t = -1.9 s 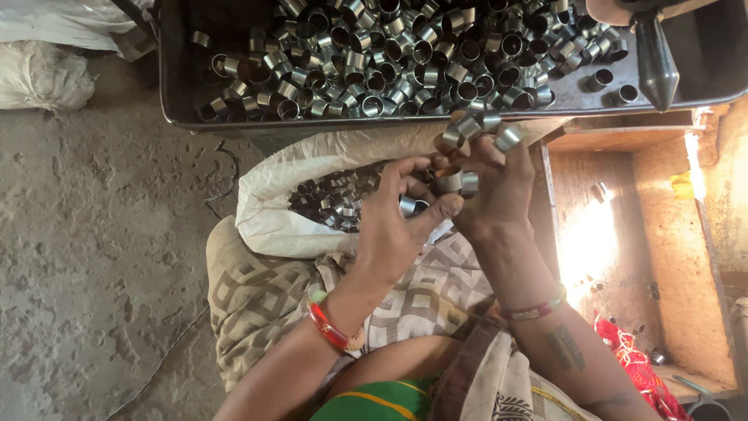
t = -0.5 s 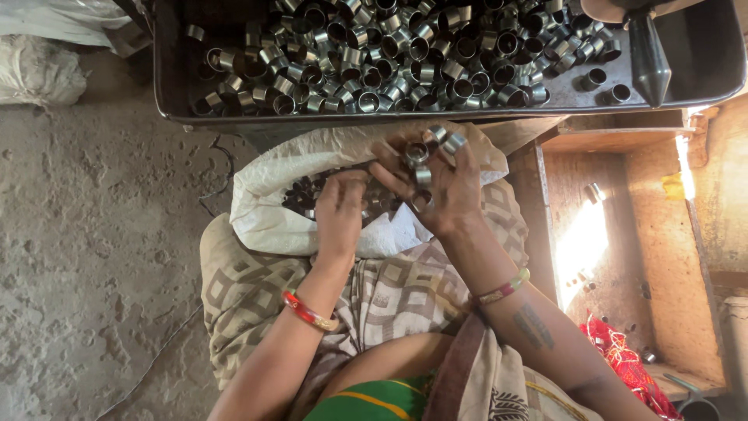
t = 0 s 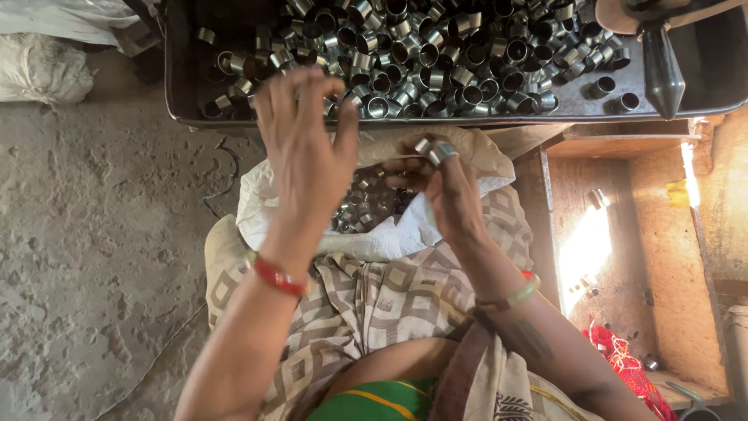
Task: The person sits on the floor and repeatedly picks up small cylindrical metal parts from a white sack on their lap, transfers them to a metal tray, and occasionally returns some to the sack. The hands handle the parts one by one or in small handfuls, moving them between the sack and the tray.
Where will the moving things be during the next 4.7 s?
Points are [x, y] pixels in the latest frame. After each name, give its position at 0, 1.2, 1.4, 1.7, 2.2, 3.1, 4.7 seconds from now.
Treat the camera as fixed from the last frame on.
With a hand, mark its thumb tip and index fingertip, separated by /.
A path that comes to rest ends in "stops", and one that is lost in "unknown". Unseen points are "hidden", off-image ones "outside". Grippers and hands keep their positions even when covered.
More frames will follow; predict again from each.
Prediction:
handful of metal rings: hidden [308, 40] [354, 93] [387, 166] [383, 179] [377, 201] hidden
handful of metal rings: hidden [602, 73] [600, 67] [596, 69] [592, 67] [406, 189] hidden
left hand: [361, 103]/[331, 83] [295, 35]/[302, 18] [341, 87]/[353, 77] [388, 172]/[390, 164] [379, 227]/[379, 224] [357, 195]/[375, 200] [296, 113]/[304, 98]
right hand: [441, 142]/[412, 140] [589, 81]/[614, 60] [588, 83]/[631, 48] [575, 88]/[641, 34] [576, 89]/[624, 41] [394, 193]/[390, 165] [620, 81]/[630, 70]

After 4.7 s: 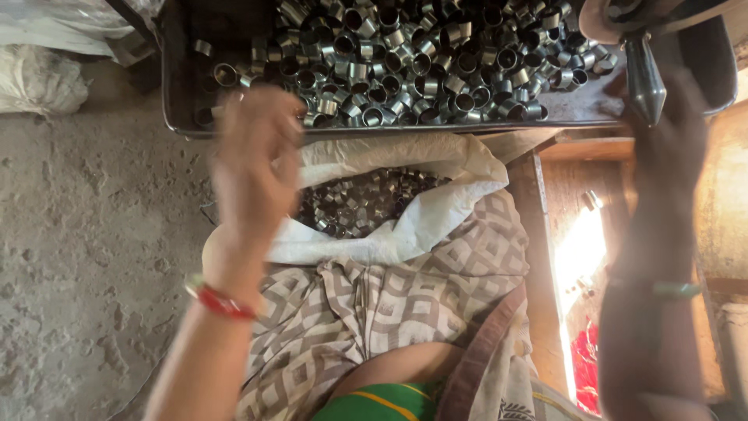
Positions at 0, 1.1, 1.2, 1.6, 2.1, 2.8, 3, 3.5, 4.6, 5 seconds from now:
handful of metal rings: hidden [223, 55] [204, 41] [269, 95] [361, 209] [360, 224] [374, 238] [377, 251] hidden hidden
handful of metal rings: hidden hidden [666, 64] [632, 104] [495, 217] [432, 224] [417, 237] [411, 227] [445, 227] [425, 215]
left hand: [290, 132]/[298, 118] [216, 49]/[210, 37] [182, 35]/[189, 29] [253, 104]/[250, 72] [342, 218]/[350, 189] [356, 220]/[362, 205] [365, 212]/[388, 212] [371, 222]/[395, 217] [349, 201]/[344, 190] [280, 126]/[265, 111]
right hand: [603, 99]/[613, 87] [675, 40]/[647, 37] [712, 54]/[664, 48] [706, 88]/[640, 83] [542, 181]/[484, 187] [446, 199]/[420, 204] [412, 229]/[404, 217] [397, 233]/[401, 203] [461, 184]/[428, 192] [454, 174]/[421, 181]

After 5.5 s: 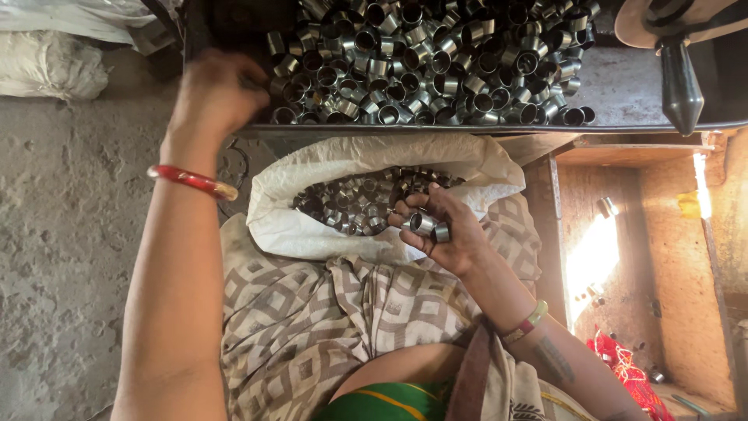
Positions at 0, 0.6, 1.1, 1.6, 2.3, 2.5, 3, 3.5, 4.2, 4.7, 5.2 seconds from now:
handful of metal rings: [427, 227] [431, 195] [434, 207] hidden hidden hidden hidden hidden hidden hidden hidden
handful of metal rings: [251, 82] [352, 228] [375, 209] hidden hidden hidden hidden hidden hidden hidden hidden
handful of metal rings: hidden hidden hidden hidden [255, 93] [240, 69] [363, 202] [371, 209] hidden hidden hidden
handful of metal rings: hidden hidden hidden hidden [592, 89] [598, 89] [523, 176] [447, 199] [457, 218] [447, 227] [441, 197]
handful of metal rings: hidden hidden hidden hidden hidden hidden hidden hidden [288, 84] [264, 68] [402, 236]
left hand: [261, 92]/[255, 66] [334, 192]/[361, 185] [386, 212]/[379, 186] [358, 188]/[353, 174] [266, 107]/[256, 70] [252, 68]/[243, 44] [347, 171]/[373, 172] [355, 182]/[372, 181] [304, 110]/[281, 63] [270, 87]/[273, 76] [379, 207]/[405, 211]
right hand: [435, 183]/[412, 201] [423, 217]/[409, 172] [413, 208]/[408, 161] [635, 92]/[665, 63] [584, 101]/[596, 76] [613, 88]/[615, 76] [517, 158]/[509, 141] [438, 182]/[422, 179] [469, 200]/[449, 189] [457, 206]/[437, 199] [469, 168]/[437, 175]

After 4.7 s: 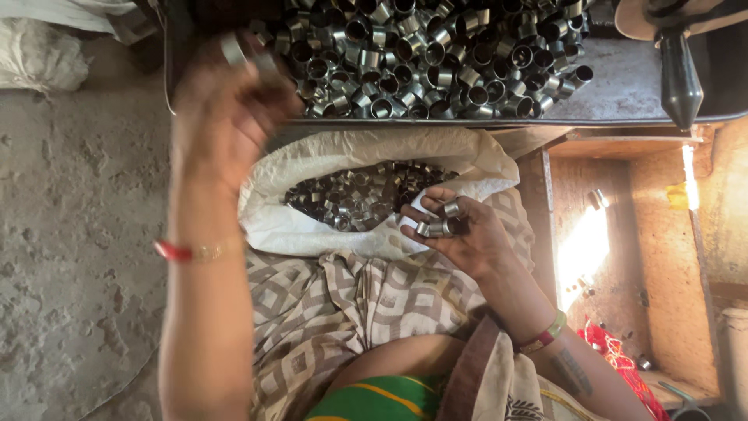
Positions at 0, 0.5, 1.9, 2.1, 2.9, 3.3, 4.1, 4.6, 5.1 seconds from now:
handful of metal rings: [442, 220] [436, 190] [414, 189] hidden hidden hidden hidden hidden hidden
handful of metal rings: [251, 58] [397, 230] [368, 206] [376, 214] [378, 212] [390, 220] hidden hidden hidden
handful of metal rings: hidden hidden hidden hidden [563, 57] [525, 136] [445, 205] [416, 213] [387, 194]
left hand: [258, 78]/[261, 67] [373, 201]/[400, 205] [361, 194]/[376, 187] [364, 189]/[383, 184] [362, 186]/[387, 185] [382, 183]/[406, 181] [366, 191]/[357, 183] [379, 210]/[377, 186] [291, 139]/[286, 115]
right hand: [451, 199]/[432, 191] [464, 160]/[432, 168] [424, 191]/[412, 170] [430, 195]/[411, 168] [541, 67]/[569, 37] [541, 119]/[512, 110] [464, 187]/[432, 179] [438, 233]/[411, 184] [402, 213]/[400, 168]

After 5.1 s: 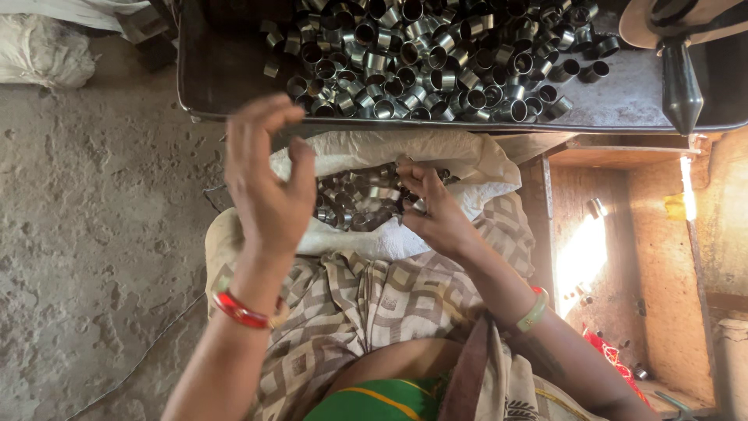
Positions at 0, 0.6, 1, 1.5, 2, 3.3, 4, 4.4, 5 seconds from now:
handful of metal rings: hidden [311, 82] [299, 86] [305, 84] [381, 216] hidden hidden hidden hidden
handful of metal rings: hidden [590, 74] [603, 67] [552, 128] [419, 179] hidden hidden hidden hidden
handful of metal rings: hidden hidden hidden hidden hidden [307, 83] [335, 135] [387, 204] [362, 195]
handful of metal rings: hidden hidden hidden hidden hidden [541, 82] [485, 172] [432, 228] [399, 198]
left hand: [301, 133]/[296, 109] [333, 111]/[315, 78] [302, 106]/[305, 75] [288, 77]/[295, 71] [361, 172]/[399, 173] [314, 111]/[306, 70] [328, 126]/[337, 105] [384, 203]/[395, 173] [371, 196]/[375, 171]
right hand: [406, 212]/[405, 167] [575, 95]/[611, 60] [584, 82]/[617, 51] [539, 135]/[541, 116] [420, 187]/[422, 157] [524, 102]/[536, 65] [514, 147]/[484, 143] [463, 197]/[422, 191] [394, 209]/[397, 175]

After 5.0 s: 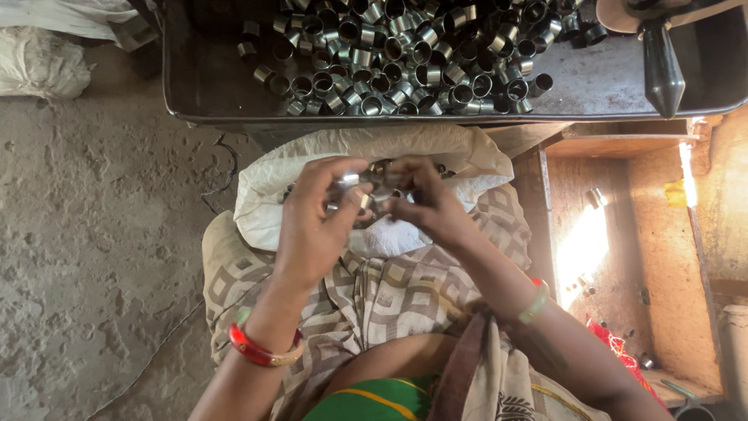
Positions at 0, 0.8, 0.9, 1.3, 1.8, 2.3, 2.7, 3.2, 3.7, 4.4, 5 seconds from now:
handful of metal rings: hidden [387, 236] [384, 232] [356, 212] [390, 204] [385, 201] [387, 203] [382, 225] [383, 228] [388, 221] [391, 206]
handful of metal rings: hidden hidden [513, 74] [543, 69] [520, 82] [436, 172] [477, 160] hidden hidden hidden hidden
handful of metal rings: hidden hidden hidden hidden hidden hidden hidden hidden [486, 48] [564, 31] [536, 63]
left hand: [362, 192]/[366, 167] [387, 243]/[388, 227] [383, 243]/[385, 224] [349, 198]/[359, 190] [377, 174]/[400, 177] [372, 174]/[404, 168] [376, 194]/[392, 170] [380, 200]/[394, 201] [375, 205]/[391, 207] [377, 194]/[398, 197] [396, 178]/[405, 167]
right hand: [387, 205]/[389, 171] [485, 105]/[532, 47] [487, 104]/[530, 47] [541, 54]/[550, 40] [531, 73]/[524, 60] [418, 186]/[407, 156] [460, 167]/[449, 146] [398, 209]/[409, 154] [457, 75]/[489, 18] [597, 5]/[564, 11] [571, 41]/[531, 17]

